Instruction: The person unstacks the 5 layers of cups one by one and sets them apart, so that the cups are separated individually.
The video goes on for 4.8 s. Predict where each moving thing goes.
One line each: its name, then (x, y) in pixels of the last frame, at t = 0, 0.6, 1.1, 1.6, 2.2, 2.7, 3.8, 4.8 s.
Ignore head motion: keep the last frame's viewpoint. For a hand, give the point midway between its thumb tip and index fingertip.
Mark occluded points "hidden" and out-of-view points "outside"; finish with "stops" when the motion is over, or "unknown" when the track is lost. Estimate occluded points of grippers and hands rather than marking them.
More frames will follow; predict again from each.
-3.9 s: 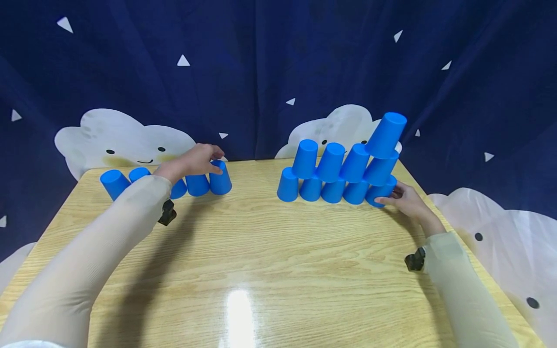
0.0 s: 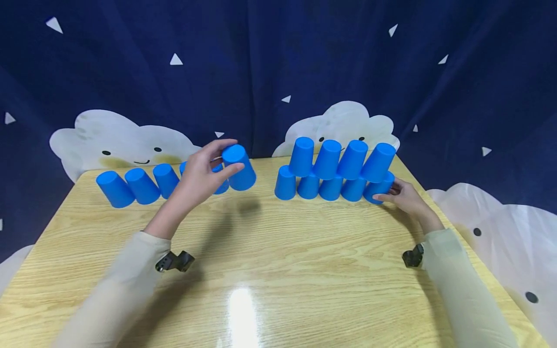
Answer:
blue plastic cup: (239, 167) (147, 186) (107, 209) (105, 209) (101, 207) stops
left hand: (242, 153) (150, 168) (106, 190) (101, 192) (106, 178) (174, 156) (304, 144) (302, 139)

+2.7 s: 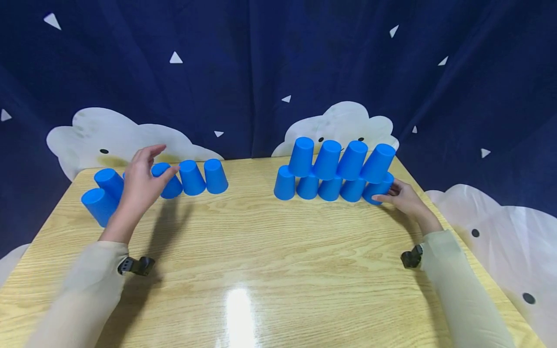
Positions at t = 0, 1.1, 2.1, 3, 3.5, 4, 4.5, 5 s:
blue plastic cup: (301, 157) (301, 157) (296, 155) (243, 159) (194, 172) (154, 192) (142, 202) (138, 205)
left hand: (173, 155) (304, 144) (302, 139) (248, 145) (194, 154) (157, 175) (144, 189) (136, 192)

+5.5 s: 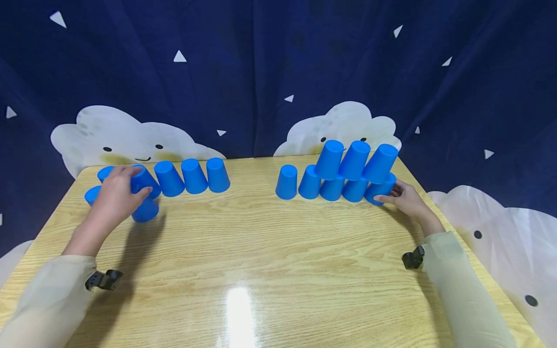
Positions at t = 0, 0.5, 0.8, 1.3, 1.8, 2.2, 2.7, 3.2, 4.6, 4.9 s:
blue plastic cup: (329, 159) (329, 159) (329, 159) (329, 159) (330, 160) (329, 160) (321, 158) (297, 167) (177, 194) (172, 197)
left hand: (149, 178) (204, 166) (248, 158) (309, 148) (339, 144) (340, 144) (330, 143) (303, 153) (180, 181) (174, 185)

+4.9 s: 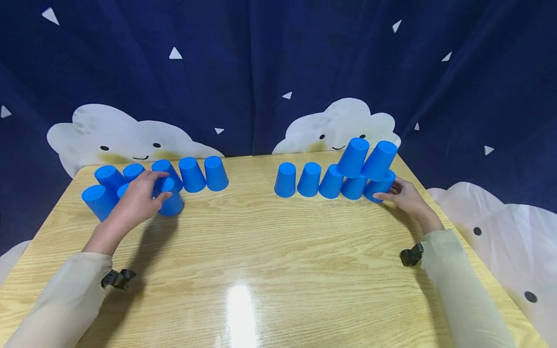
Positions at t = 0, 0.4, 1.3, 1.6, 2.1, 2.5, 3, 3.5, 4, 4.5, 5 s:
blue plastic cup: (353, 158) (353, 158) (353, 158) (353, 158) (353, 158) (353, 158) (354, 157) (354, 157) (341, 160) (305, 167) (259, 170)
left hand: (172, 184) (168, 185) (195, 167) (232, 160) (298, 149) (343, 145) (363, 143) (364, 143) (349, 146) (309, 154) (263, 160)

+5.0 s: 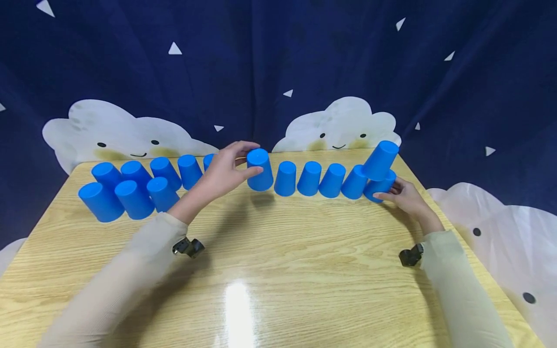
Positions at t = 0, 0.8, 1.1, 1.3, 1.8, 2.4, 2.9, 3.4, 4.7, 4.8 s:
blue plastic cup: (259, 169) (195, 191) (194, 192) (196, 193) stops
blue plastic cup: (380, 159) (380, 159) (380, 159) (380, 159) (380, 159) (380, 159) (380, 159) (380, 160) (342, 150) (328, 151)
left hand: (263, 158) (201, 181) (198, 180) (197, 180) (200, 175) (274, 157) (349, 141) (393, 143) (355, 135) (341, 137)

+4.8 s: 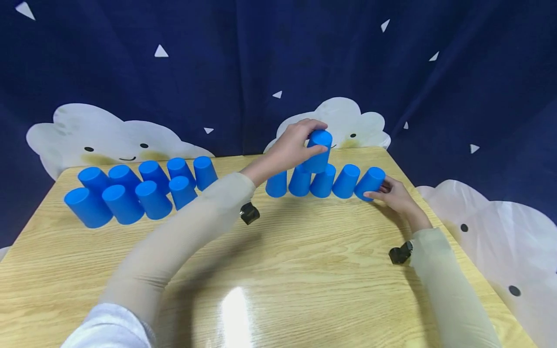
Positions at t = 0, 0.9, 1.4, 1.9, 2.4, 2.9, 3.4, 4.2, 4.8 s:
blue plastic cup: (318, 152) (235, 178) (212, 191) stops
blue plastic cup: (277, 184) (277, 184) (277, 184) (277, 184) (277, 184) (277, 184) (277, 181) (245, 201) (147, 221)
left hand: (330, 137) (246, 166) (222, 180) (218, 180) (238, 171) (278, 168) (284, 169) (248, 188) (143, 209)

